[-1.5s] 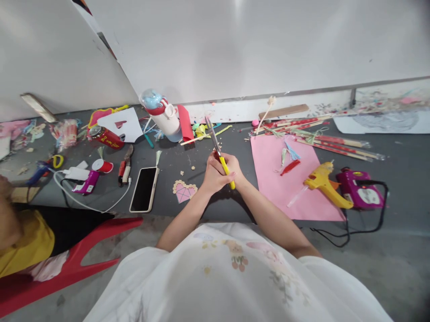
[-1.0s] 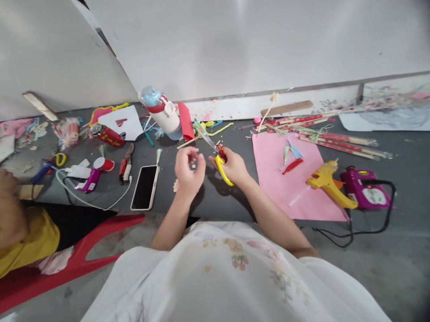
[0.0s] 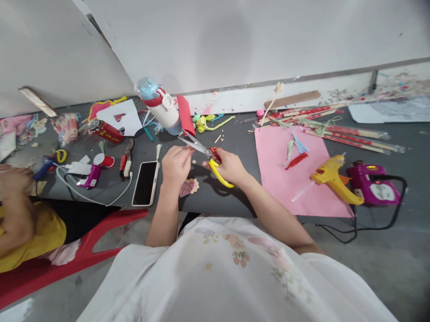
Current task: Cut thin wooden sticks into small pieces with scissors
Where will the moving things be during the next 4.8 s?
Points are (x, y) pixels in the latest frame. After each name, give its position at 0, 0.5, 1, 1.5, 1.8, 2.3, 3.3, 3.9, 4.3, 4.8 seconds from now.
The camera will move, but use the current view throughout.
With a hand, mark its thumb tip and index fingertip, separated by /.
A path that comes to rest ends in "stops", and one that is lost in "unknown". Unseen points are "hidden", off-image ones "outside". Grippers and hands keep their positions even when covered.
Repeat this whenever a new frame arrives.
scissors with yellow and red handles: (210, 155) (211, 154) (209, 156) (210, 155) (214, 151) (220, 147) stops
left hand: (191, 151)/(195, 152) (192, 149)/(195, 149) (191, 153)/(191, 162) (191, 150)/(193, 153) (203, 153)/(196, 149) (241, 165)/(226, 140) (239, 165)/(225, 140) (209, 155)/(199, 142) (221, 163)/(211, 146) (188, 147)/(201, 150)
right hand: (205, 163)/(214, 161) (205, 162)/(216, 163) (205, 165)/(214, 162) (204, 163)/(216, 164) (208, 158)/(218, 161) (212, 152)/(214, 153) (213, 153)/(214, 153) (212, 150)/(221, 155) stops

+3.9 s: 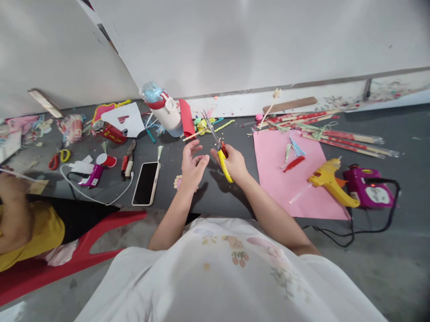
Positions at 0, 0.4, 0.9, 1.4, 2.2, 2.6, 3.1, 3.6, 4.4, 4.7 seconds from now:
scissors with yellow and red handles: (219, 148) (219, 149) (220, 149) (218, 150) (209, 158) (209, 159) (206, 161) stops
small wooden piece: hidden hidden hidden hidden (191, 154) (191, 153) (187, 151) (187, 146) (189, 144) (189, 142)
left hand: (209, 156)/(200, 143) (221, 164)/(211, 147) (189, 147)/(202, 151) (189, 147)/(200, 157) (188, 155)/(193, 158) (187, 156)/(192, 160) (186, 153)/(187, 160) (185, 148)/(189, 153) (187, 145)/(187, 152) (187, 143)/(186, 151)
right hand: (212, 152)/(221, 157) (213, 152)/(222, 157) (213, 150)/(224, 157) (211, 154)/(220, 157) (204, 168)/(212, 157) (207, 169)/(212, 163) (208, 172)/(214, 170) (207, 171)/(212, 170) (204, 171)/(210, 168) (205, 168)/(210, 169)

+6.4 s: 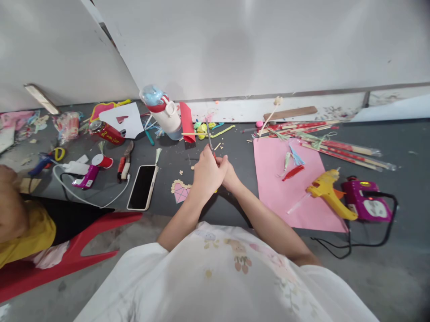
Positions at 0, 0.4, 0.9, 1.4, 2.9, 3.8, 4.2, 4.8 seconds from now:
scissors with yellow and red handles: (212, 150) (211, 150) (212, 150) (210, 150) (204, 164) (209, 159) (210, 157) (211, 157)
small wooden piece: hidden hidden hidden hidden (192, 155) (198, 146) (200, 142) (201, 146)
left hand: (224, 157)/(214, 148) (225, 158)/(209, 144) (225, 159)/(208, 143) (225, 157)/(205, 140) (190, 155)/(194, 157) (197, 149)/(200, 153) (197, 144)/(197, 151) (203, 147)/(203, 152)
right hand: (211, 166)/(212, 170) (211, 169)/(212, 170) (210, 168)/(211, 169) (208, 167)/(209, 169) (203, 176)/(210, 172) (206, 169)/(214, 170) stops

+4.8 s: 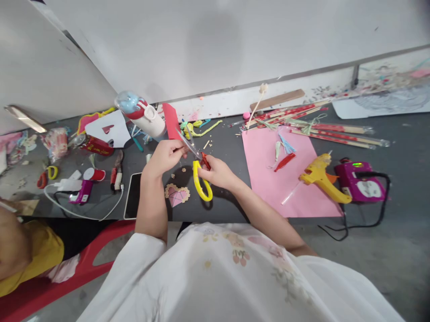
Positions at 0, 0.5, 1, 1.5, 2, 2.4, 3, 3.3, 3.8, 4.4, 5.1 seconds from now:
small wooden piece: (185, 148) (182, 147) (186, 150) (181, 146) (186, 141) (188, 146) (184, 144) (182, 148) (181, 151) (180, 152) (178, 156)
left hand: (187, 149)/(188, 155) (182, 148)/(181, 156) (188, 152)/(188, 158) (186, 148)/(180, 156) (184, 146)/(187, 145) (185, 149)/(190, 152) (181, 147)/(185, 151) (180, 151)/(184, 153) (179, 153)/(183, 154) (177, 154)/(182, 155) (176, 157)/(179, 161)

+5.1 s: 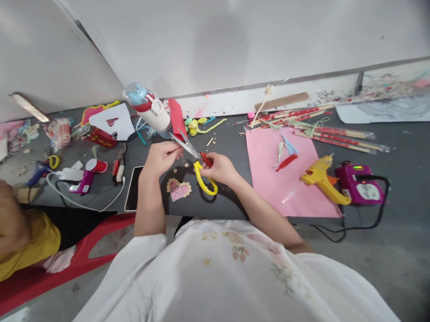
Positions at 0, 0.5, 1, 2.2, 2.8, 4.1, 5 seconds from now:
small wooden piece: (182, 149) (184, 150) (182, 150) (186, 147) (185, 144) (189, 142) (185, 144)
left hand: (180, 150)/(183, 155) (182, 151)/(184, 157) (183, 150)/(182, 158) (184, 149)/(184, 157) (184, 146)/(182, 155) (188, 146)/(189, 151) (185, 148)/(183, 156)

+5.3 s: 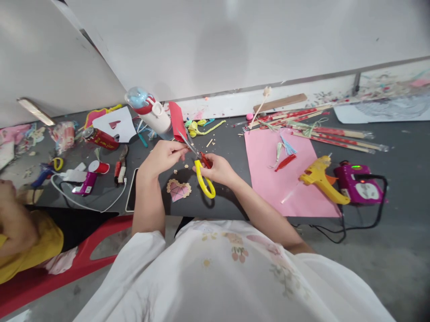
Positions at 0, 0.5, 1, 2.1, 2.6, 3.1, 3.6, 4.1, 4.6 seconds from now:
left hand: (187, 151)/(184, 160) (179, 151)/(179, 159) (184, 153)/(183, 161) (181, 151)/(182, 149) (183, 154)/(184, 161) (181, 152)/(183, 157) (178, 158)/(181, 166) (177, 153)/(177, 162) (179, 149)/(183, 149)

